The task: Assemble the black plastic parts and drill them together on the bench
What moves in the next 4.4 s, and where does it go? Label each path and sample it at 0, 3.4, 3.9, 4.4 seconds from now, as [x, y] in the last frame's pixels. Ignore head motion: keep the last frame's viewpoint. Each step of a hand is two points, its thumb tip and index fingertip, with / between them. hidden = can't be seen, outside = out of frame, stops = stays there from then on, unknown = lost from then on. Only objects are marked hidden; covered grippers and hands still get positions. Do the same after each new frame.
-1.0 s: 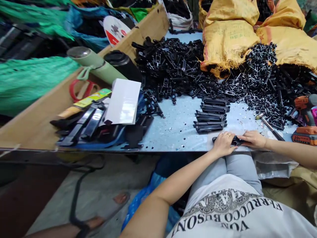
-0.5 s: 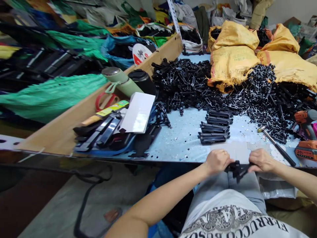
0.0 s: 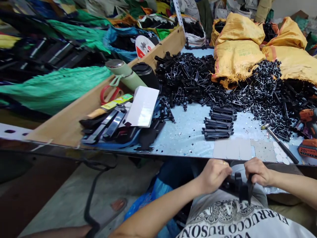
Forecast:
orange cordless drill: [310, 128] [310, 128] [310, 128] [280, 119]
black plastic hinged assembly: [239, 187] [216, 146] stops
left hand: [229, 169]/[227, 179] [229, 152]/[225, 137] [237, 121]/[229, 112] [238, 123]/[232, 113]

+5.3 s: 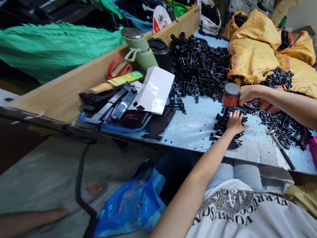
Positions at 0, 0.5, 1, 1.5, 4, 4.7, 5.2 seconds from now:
orange cordless drill: [245, 97] [242, 106] [242, 122] [238, 134] [272, 128] [286, 148] outside
left hand: [249, 125]/[242, 114] [248, 136]/[239, 122] [249, 136]/[240, 122] [249, 135]/[243, 123] [236, 147]/[236, 131] [236, 144]/[235, 131] [236, 143]/[233, 130]
right hand: [240, 107]/[241, 105] [238, 115]/[239, 113] [238, 129]/[238, 125] [240, 135]/[239, 128] [261, 133]/[259, 132] [273, 152]/[268, 146] [302, 132]/[305, 134]

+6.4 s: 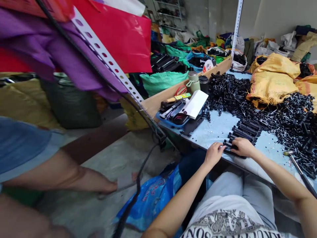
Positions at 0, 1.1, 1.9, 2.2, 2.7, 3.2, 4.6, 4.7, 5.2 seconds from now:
small hammer with black grip: [301, 173] [301, 173] [301, 173] [301, 173] [301, 173] [302, 169] [291, 161] [294, 164] hidden
black plastic hinged assembly: [233, 150] [213, 166] [218, 151] [221, 148] [237, 156] [243, 158] [243, 157] [239, 153] [236, 150]
left hand: [224, 146]/[224, 146] [215, 149]/[224, 163] [219, 135]/[224, 144] [218, 133]/[226, 143] [232, 147]/[231, 151] [238, 156]/[237, 158] [241, 158]/[245, 158] [238, 155]/[242, 157] [229, 144]/[229, 139]
right hand: [232, 149]/[234, 146] [225, 154]/[224, 150] [231, 139]/[231, 142] [255, 112]/[247, 111] [274, 158]/[277, 158] [304, 174]/[307, 175] [293, 166]/[297, 174] [297, 169]/[301, 176] [255, 127]/[254, 126]

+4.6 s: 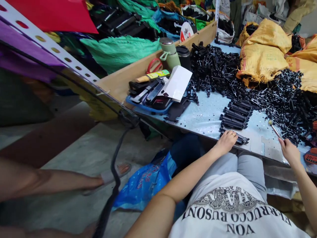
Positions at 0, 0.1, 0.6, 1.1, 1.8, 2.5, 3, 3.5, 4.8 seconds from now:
black plastic hinged assembly: [235, 138] [231, 134] [228, 132] [226, 133] [222, 149] [182, 184] hidden hidden hidden
bunch of black plastic assemblies: [237, 114] [237, 114] [237, 114] [235, 114] [220, 134] [188, 175] hidden hidden hidden
blue plastic bag: [146, 184] [146, 184] [146, 184] [146, 184] [146, 184] [146, 184] [154, 191] [158, 186] [153, 158]
left hand: [233, 139]/[237, 138] [230, 136]/[234, 137] [221, 126]/[221, 121] [222, 144]/[220, 143] [219, 145]/[217, 141] [172, 169]/[190, 169] [191, 155]/[188, 157] [201, 147]/[199, 151] [215, 102]/[212, 98]
right hand: [280, 140]/[282, 146] [282, 142]/[284, 147] [246, 108]/[244, 107] [240, 112]/[240, 105] [225, 131]/[226, 123] [182, 174]/[191, 155] [199, 165]/[202, 159] [203, 153]/[205, 155] [237, 140]/[234, 142]

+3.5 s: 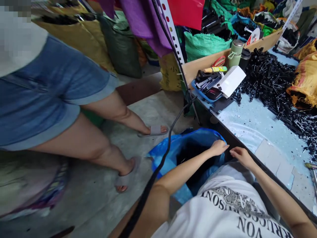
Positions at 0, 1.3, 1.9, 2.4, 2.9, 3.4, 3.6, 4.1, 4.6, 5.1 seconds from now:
blue plastic bag: [183, 159] [188, 134] stops
frayed yellow woven sack: [306, 81] [306, 81] outside [313, 86] outside [313, 82] [316, 86] stops
short black plastic link: hidden hidden [254, 114] [254, 114] [254, 114] [254, 114] [254, 114] [254, 114] [266, 134] [264, 146]
left hand: [227, 144]/[223, 146] [255, 109]/[253, 104] [252, 125]/[255, 122] [238, 130]/[246, 125] [242, 129]/[245, 126] [244, 129]/[246, 128] [244, 129]/[246, 128] [252, 123]/[253, 120] [270, 138]/[270, 135] [264, 148]/[267, 145]
right hand: [229, 152]/[229, 153] [268, 156]/[263, 157] [306, 106]/[308, 106] outside outside outside [291, 112]/[292, 108] [288, 117]/[285, 117] [290, 124]/[292, 122] [287, 150]/[291, 143]

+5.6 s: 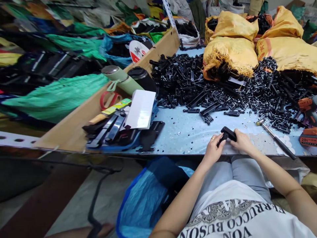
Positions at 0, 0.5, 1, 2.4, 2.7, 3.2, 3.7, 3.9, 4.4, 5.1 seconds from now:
small hammer with black grip: [275, 139] [275, 139] [275, 139] [275, 139] [275, 139] [282, 135] [291, 131] [296, 129] stops
short black plastic link: [221, 139] [225, 140] [224, 134] [222, 138] [224, 139] [220, 141] [216, 143] [215, 142] stops
long black plastic channel: [230, 134] [238, 140] [235, 138] [232, 148] [236, 148] [232, 137] [234, 141] [233, 138] [233, 142] [231, 142]
black plastic arm piece: hidden hidden hidden hidden hidden hidden [283, 97] [251, 136] [244, 148] [242, 147]
left hand: [223, 141]/[224, 133] [227, 137]/[227, 139] [226, 136]/[226, 129] [225, 145]/[229, 135] [230, 145]/[239, 142] [227, 141]/[231, 136] [233, 144]/[236, 138] [234, 141]/[236, 137] [243, 153]/[239, 140] [242, 155]/[236, 140]
right hand: [233, 140]/[232, 133] [236, 134]/[233, 126] [231, 135]/[228, 125] [253, 130]/[253, 125] [272, 131]/[271, 125] [282, 103]/[286, 97] [281, 106]/[284, 100] [258, 137]/[257, 132] [248, 152]/[251, 149] [248, 150]/[249, 146]

